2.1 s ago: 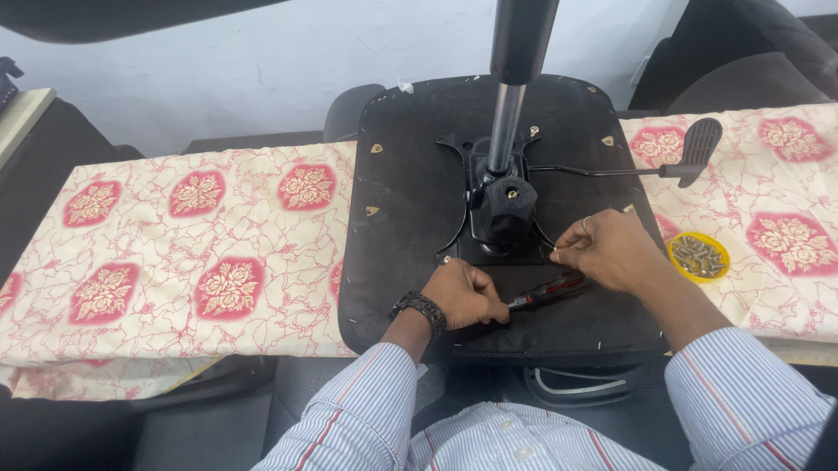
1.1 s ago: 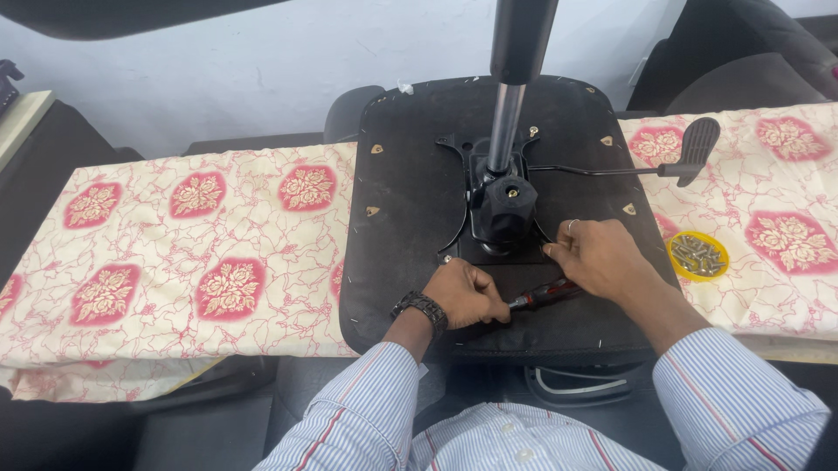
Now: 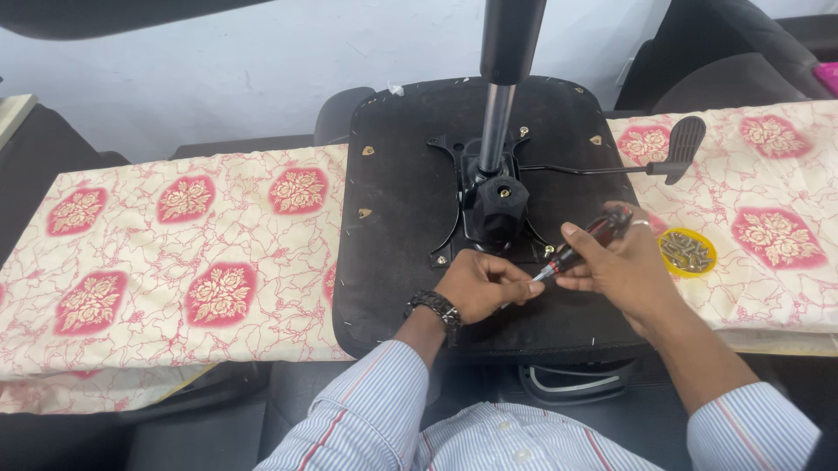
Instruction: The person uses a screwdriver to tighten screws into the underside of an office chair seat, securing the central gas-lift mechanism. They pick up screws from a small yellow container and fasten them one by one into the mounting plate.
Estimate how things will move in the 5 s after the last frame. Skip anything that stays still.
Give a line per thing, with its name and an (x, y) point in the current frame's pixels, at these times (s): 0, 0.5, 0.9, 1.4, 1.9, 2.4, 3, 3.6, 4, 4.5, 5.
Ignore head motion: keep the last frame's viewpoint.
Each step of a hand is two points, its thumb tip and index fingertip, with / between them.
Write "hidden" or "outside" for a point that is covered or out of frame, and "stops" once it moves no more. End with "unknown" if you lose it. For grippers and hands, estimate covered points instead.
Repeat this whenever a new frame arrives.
red and black screwdriver: (568, 255) (616, 193) (609, 188) (595, 188) (595, 184) (600, 168) (623, 183) (607, 187) (594, 174) (592, 160) (585, 163)
left hand: (539, 291)/(530, 290) (550, 294)/(535, 268) (541, 291)/(530, 261) (541, 282)/(530, 245) (555, 255)/(548, 242) stops
right hand: (568, 230)/(605, 209) (611, 204)/(675, 154) (597, 207)/(604, 211) (587, 207)/(634, 137) (574, 184)/(619, 148) (577, 169)/(611, 141) (602, 186)/(652, 154) (581, 189)/(629, 166) (579, 181)/(610, 144) (574, 170)/(606, 127) (569, 167)/(603, 131)

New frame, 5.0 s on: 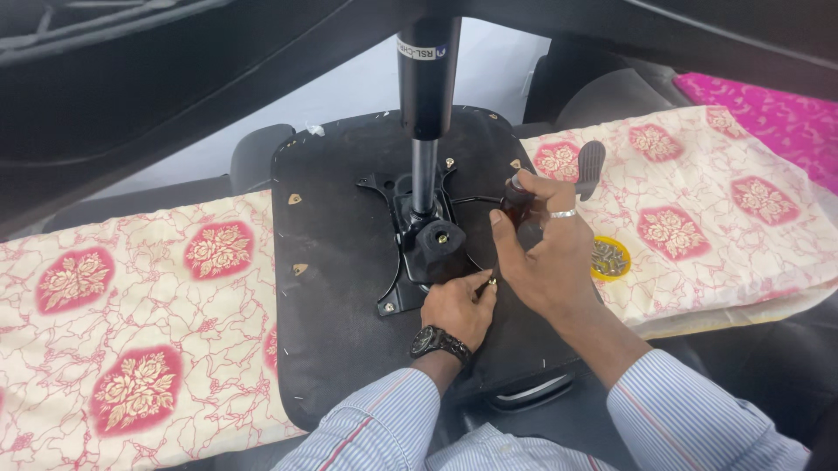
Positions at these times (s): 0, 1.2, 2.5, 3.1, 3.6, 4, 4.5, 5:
brass screw: (492, 281) (496, 283) (496, 291) (499, 288) (500, 289) (506, 292) stops
left hand: (492, 286)/(489, 271) (498, 289)/(484, 275) (499, 295)/(487, 285) (501, 294)/(488, 282) (501, 293)/(488, 284) (508, 292)/(495, 276) (625, 56)/(574, 99) (670, 29)/(590, 98)
right hand: (499, 213)/(526, 179) (493, 231)/(500, 179) (511, 220)/(540, 177) (516, 216)/(532, 169) (500, 224)/(527, 181) (510, 216)/(528, 195) (510, 212)/(527, 186) (512, 212)/(529, 186)

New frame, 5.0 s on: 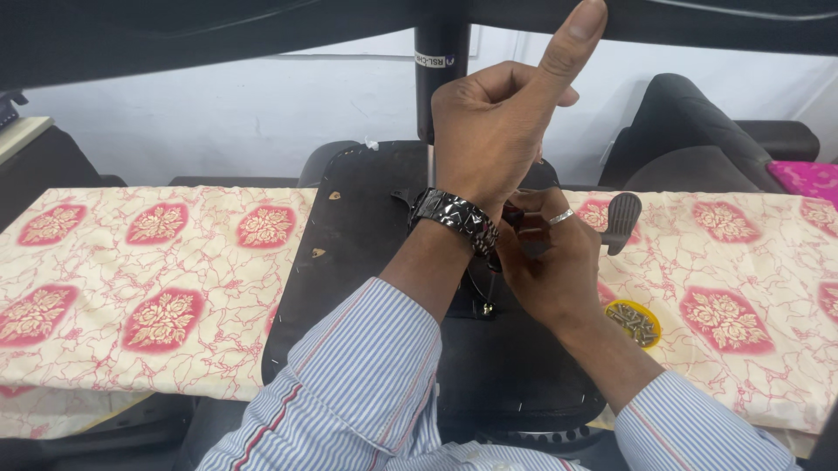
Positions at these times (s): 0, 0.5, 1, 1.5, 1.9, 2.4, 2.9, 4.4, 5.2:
red and black screwdriver: (512, 218) (515, 220) (501, 220) (513, 230) (505, 230) (512, 226) (520, 240) stops
left hand: (597, 38)/(563, 114) (534, 103)/(534, 158) (468, 327)/(456, 303) (494, 319)/(484, 307) (494, 320)/(484, 310) stops
right hand: (497, 225)/(517, 203) (494, 218)/(511, 204) (492, 223)/(508, 193) (507, 245)/(528, 184) (497, 241)/(517, 189) (505, 226)/(521, 195) (513, 242)/(535, 202) (504, 246)/(539, 200) (518, 229)/(531, 197)

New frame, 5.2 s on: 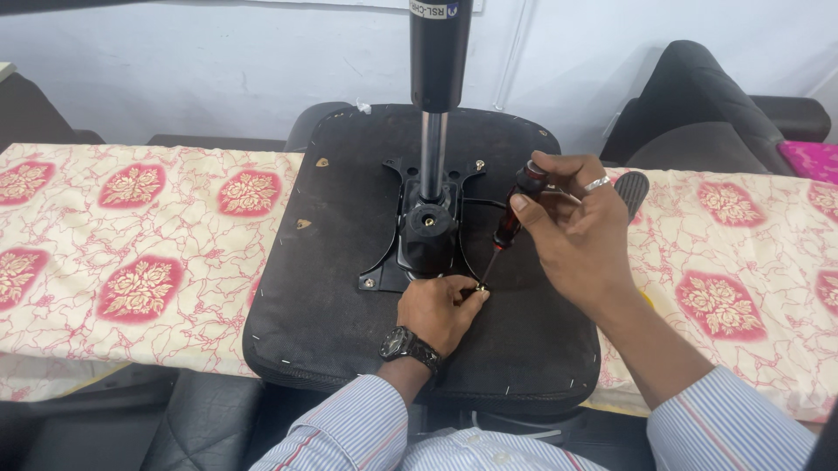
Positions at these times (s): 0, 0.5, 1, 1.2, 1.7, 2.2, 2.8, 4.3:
left hand: (483, 294)/(474, 286) (475, 305)/(475, 297) (480, 319)/(474, 291) (481, 327)/(479, 302) (481, 337)/(478, 293) stops
right hand: (518, 199)/(534, 164) (521, 190)/(546, 162) (518, 189)/(548, 162) (514, 189)/(552, 165) (517, 195)/(551, 168) (518, 204)/(551, 159) (505, 207)/(535, 171) (501, 220)/(536, 177)

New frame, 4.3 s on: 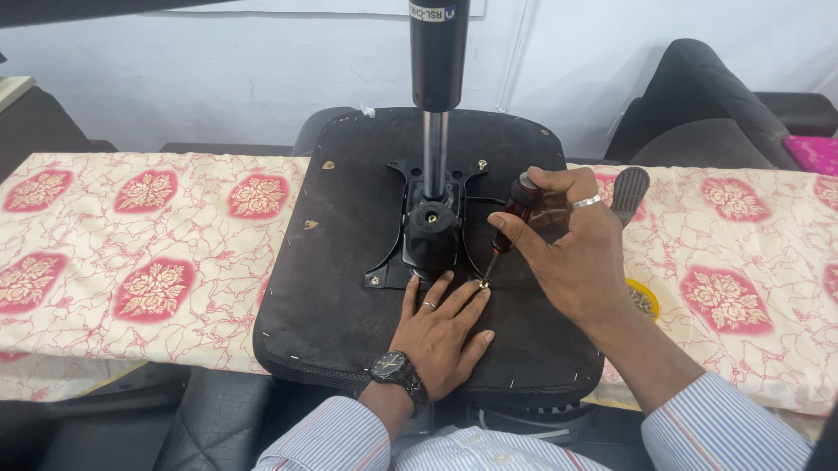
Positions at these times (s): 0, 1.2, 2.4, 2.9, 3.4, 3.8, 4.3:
right hand: (502, 219)/(535, 176) (501, 222)/(540, 182) (504, 221)/(528, 183) (499, 222)/(526, 189) (488, 228)/(519, 191) stops

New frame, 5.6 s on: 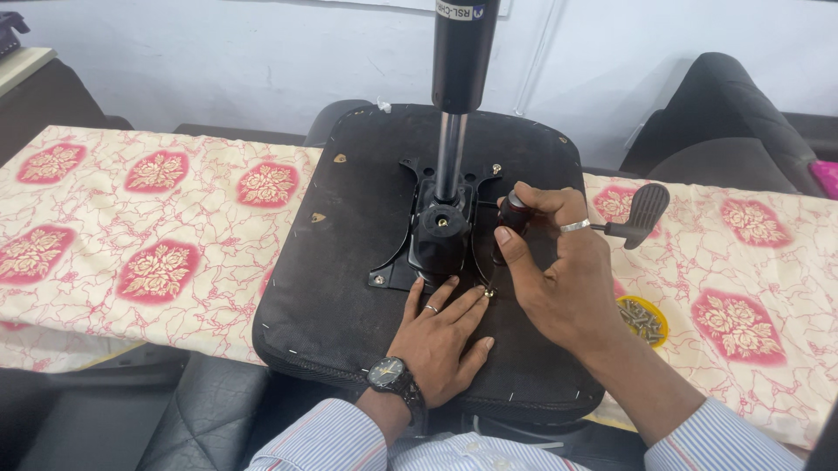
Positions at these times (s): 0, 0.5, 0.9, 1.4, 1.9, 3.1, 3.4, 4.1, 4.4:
red and black screwdriver: (508, 225) (525, 228) (526, 231) (526, 229) (522, 229) (527, 234) (523, 229) (507, 229) (506, 218)
right hand: (500, 230)/(518, 193) (519, 233)/(552, 193) (520, 233)/(548, 197) (520, 232)/(549, 199) (516, 233)/(544, 202) (505, 235)/(547, 206) (516, 229)/(542, 200) (488, 236)/(516, 204) (495, 226)/(515, 185)

